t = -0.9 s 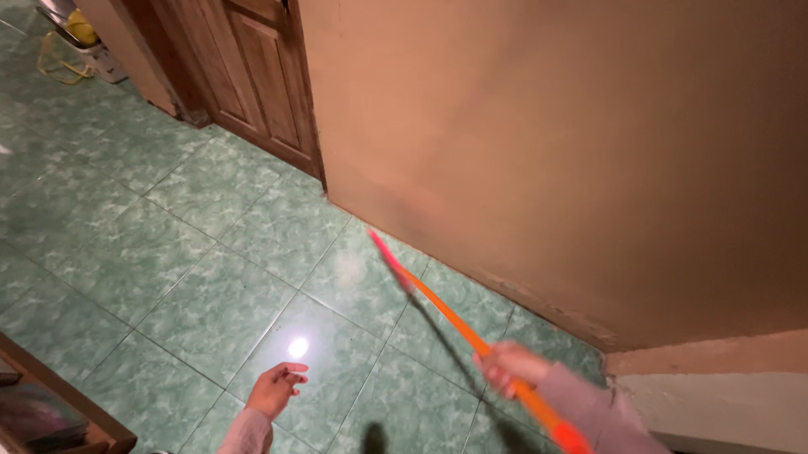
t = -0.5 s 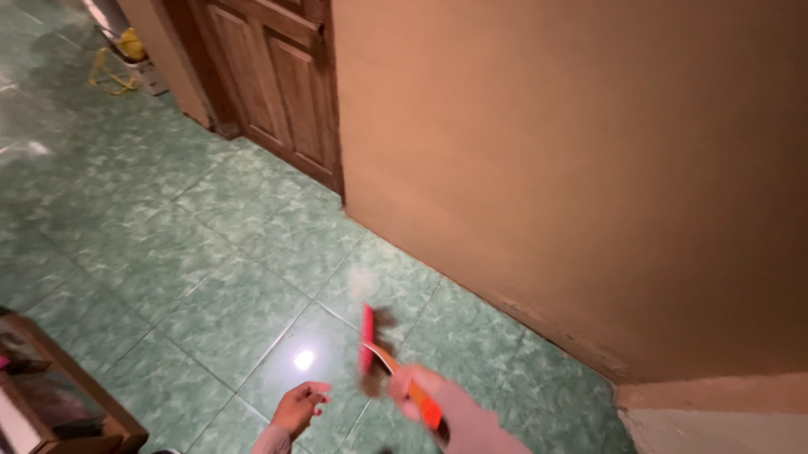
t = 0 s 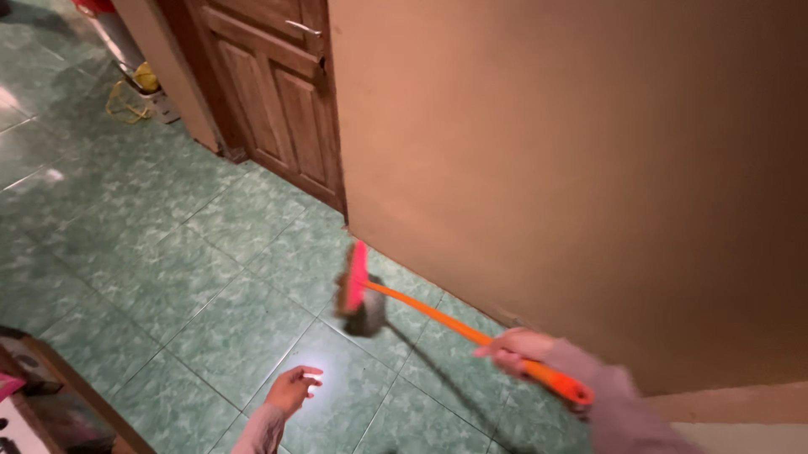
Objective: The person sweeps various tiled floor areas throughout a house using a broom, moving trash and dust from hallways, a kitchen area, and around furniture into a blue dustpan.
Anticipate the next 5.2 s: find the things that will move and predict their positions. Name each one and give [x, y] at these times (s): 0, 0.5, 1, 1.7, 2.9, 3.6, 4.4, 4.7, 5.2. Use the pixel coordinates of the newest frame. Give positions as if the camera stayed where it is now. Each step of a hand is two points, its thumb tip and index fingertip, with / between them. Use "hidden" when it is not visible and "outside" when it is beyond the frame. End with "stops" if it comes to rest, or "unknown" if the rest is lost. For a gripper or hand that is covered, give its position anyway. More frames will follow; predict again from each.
broom with orange handle and pink head: [432, 313] [389, 297] [374, 288] [360, 291] outside outside outside [298, 434] outside
left hand: [316, 378]/[325, 370] [317, 344]/[326, 339] [235, 379]/[243, 371] [271, 427]/[274, 415] outside outside outside outside outside
right hand: [491, 347]/[501, 358] [417, 334]/[408, 330] [421, 321]/[423, 327] [407, 311]/[413, 309] outside outside outside [334, 416]/[337, 410] outside

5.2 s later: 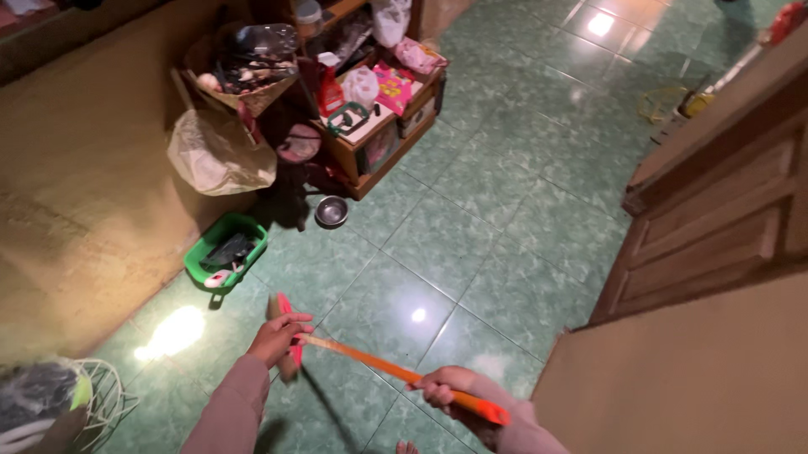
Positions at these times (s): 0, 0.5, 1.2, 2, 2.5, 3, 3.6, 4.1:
broom with orange handle and pink head: [366, 358] [535, 308] [625, 323] [678, 289] [468, 295] [475, 215] [490, 227] [500, 157]
left hand: [301, 326]/[310, 318] [359, 332]/[367, 325] [413, 314]/[420, 310] [430, 286]/[440, 285] [372, 262]/[381, 261] [365, 253]/[373, 252] [395, 237]/[401, 237] [382, 241]/[387, 240]
right hand: [444, 374]/[423, 380] [541, 353]/[539, 352] [694, 386]/[668, 383] [731, 388]/[698, 347] [527, 337]/[514, 343] [476, 232]/[477, 236] [552, 250]/[550, 250] [506, 196]/[503, 200]

